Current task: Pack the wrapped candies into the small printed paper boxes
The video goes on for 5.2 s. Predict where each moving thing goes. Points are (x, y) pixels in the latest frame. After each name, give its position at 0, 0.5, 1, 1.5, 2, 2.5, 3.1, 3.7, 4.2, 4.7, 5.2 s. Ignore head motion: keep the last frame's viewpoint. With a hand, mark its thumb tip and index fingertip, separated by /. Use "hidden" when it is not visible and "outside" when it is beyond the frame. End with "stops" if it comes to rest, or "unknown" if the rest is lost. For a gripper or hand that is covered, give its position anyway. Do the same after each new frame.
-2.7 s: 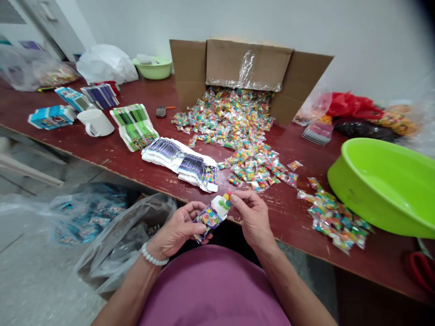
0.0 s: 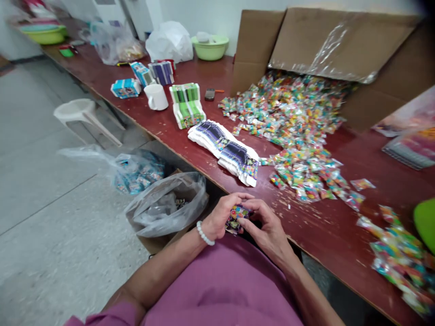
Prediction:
small purple printed paper box: (251, 168) (247, 168) (242, 179) (242, 197) (243, 201) (248, 203) (244, 213) (241, 212) (242, 215) (234, 210) (206, 223)
left hand: (244, 200)/(254, 199) (193, 179)/(195, 176) (236, 173)/(250, 186) (251, 219)/(244, 219) (259, 208)/(254, 212) (249, 201)/(239, 178) (249, 199)/(241, 191) (238, 182)/(254, 196) (242, 187)/(254, 202) (242, 203)/(241, 197) (204, 230)/(205, 223)
right hand: (240, 219)/(241, 209) (246, 184)/(250, 175) (251, 195)/(246, 193) (254, 198)/(248, 192) (257, 196)/(261, 187) (259, 192)/(263, 181) (257, 197)/(256, 186) (254, 197)/(248, 195) (252, 204)/(245, 206) (275, 180)/(272, 175) (271, 188)/(272, 186)

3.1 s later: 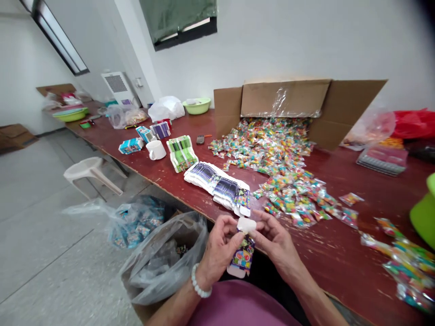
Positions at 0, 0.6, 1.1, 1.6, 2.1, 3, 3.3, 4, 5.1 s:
small purple printed paper box: (243, 251) (240, 250) (241, 253) (236, 249) (212, 269) (236, 250) (237, 253) (237, 252) hidden
colorful wrapped candy: hidden hidden hidden (270, 206) (273, 214) hidden hidden hidden hidden
left hand: (245, 234)/(238, 227) (233, 219)/(252, 230) (237, 222)/(254, 236) (242, 240)/(241, 233) (210, 279)/(211, 270) (234, 225)/(247, 237) (240, 230)/(244, 236) (234, 224)/(248, 235) (207, 221)/(209, 217)
right hand: (251, 231)/(250, 219) (248, 231)/(244, 230) (247, 240)/(242, 243) (270, 210)/(267, 205) (269, 218)/(270, 216) (249, 231)/(247, 224) (246, 234)/(243, 237) (241, 235)/(242, 238) (245, 208)/(247, 196)

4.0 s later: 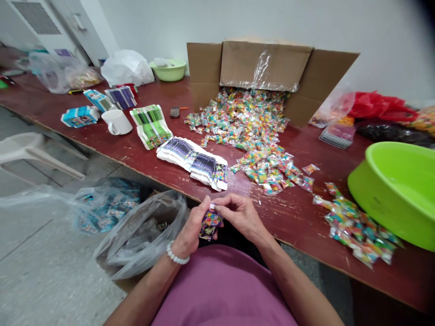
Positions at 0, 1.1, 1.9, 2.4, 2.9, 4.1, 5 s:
small purple printed paper box: (220, 174) (221, 174) (222, 167) (227, 179) (228, 211) (222, 210) (225, 219)
left hand: (208, 198)/(223, 207) (182, 199)/(184, 194) (212, 188)/(212, 174) (218, 185)/(222, 179) (233, 223)/(241, 218) (234, 212)/(232, 215) (225, 206)/(226, 204)
right hand: (215, 207)/(216, 210) (221, 183)/(223, 172) (223, 170)/(228, 165) (239, 170)/(241, 173) (233, 192)/(230, 180) (229, 205)/(232, 194) (234, 202)/(235, 199)

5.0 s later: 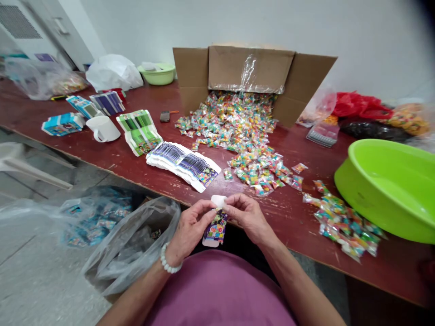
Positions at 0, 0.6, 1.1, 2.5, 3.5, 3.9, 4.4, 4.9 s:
small purple printed paper box: (215, 226) (211, 226) (212, 224) (205, 216) (210, 223) (211, 219) (211, 221) (209, 229)
colorful wrapped candy: (228, 174) (228, 174) (228, 174) (227, 175) (219, 214) (220, 209) hidden hidden
left hand: (216, 212)/(217, 210) (209, 203)/(220, 200) (213, 202)/(221, 197) (206, 209)/(197, 203) (218, 230)/(218, 219) (217, 228)/(219, 217) (221, 225)/(223, 218) (212, 211)/(217, 213)
right hand: (224, 208)/(225, 204) (221, 210)/(221, 214) (218, 206)/(222, 211) (231, 179)/(229, 176) (224, 215)/(215, 220) (223, 209)/(220, 206) (213, 217)/(214, 199) (210, 215)/(213, 212)

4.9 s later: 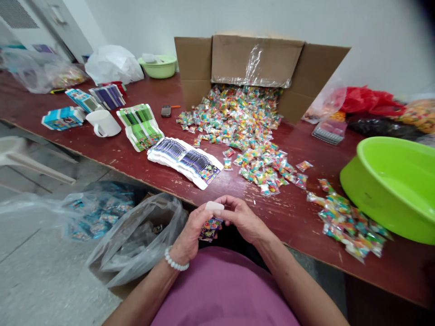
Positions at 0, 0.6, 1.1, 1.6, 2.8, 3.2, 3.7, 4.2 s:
small purple printed paper box: (211, 227) (210, 225) (201, 223) hidden hidden hidden hidden hidden
small purple printed paper box: (209, 172) (209, 172) (209, 172) (209, 173) (206, 223) (202, 214) (211, 215) (211, 227)
left hand: (214, 209)/(219, 211) (207, 200)/(220, 206) (202, 203)/(211, 199) (158, 203)/(159, 198) (208, 231)/(222, 223) (216, 213)/(215, 215) (210, 212)/(206, 195) (212, 214)/(204, 196)
right hand: (212, 213)/(215, 210) (214, 211)/(218, 212) (199, 240)/(201, 213) (207, 177)/(216, 161) (214, 198)/(210, 192) (211, 204)/(211, 208) (216, 199)/(218, 198) (214, 205)/(216, 205)

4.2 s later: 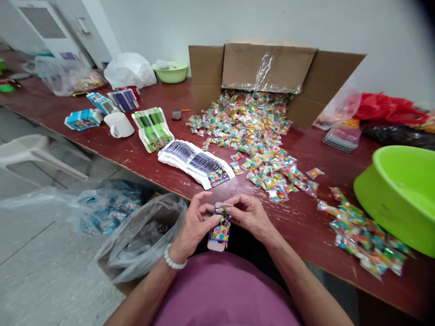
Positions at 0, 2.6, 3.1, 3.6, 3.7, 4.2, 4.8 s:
small purple printed paper box: (220, 229) hidden hidden (191, 213) (194, 210) (204, 212) (203, 223)
colorful wrapped candy: hidden hidden hidden hidden (212, 187) (209, 204) hidden

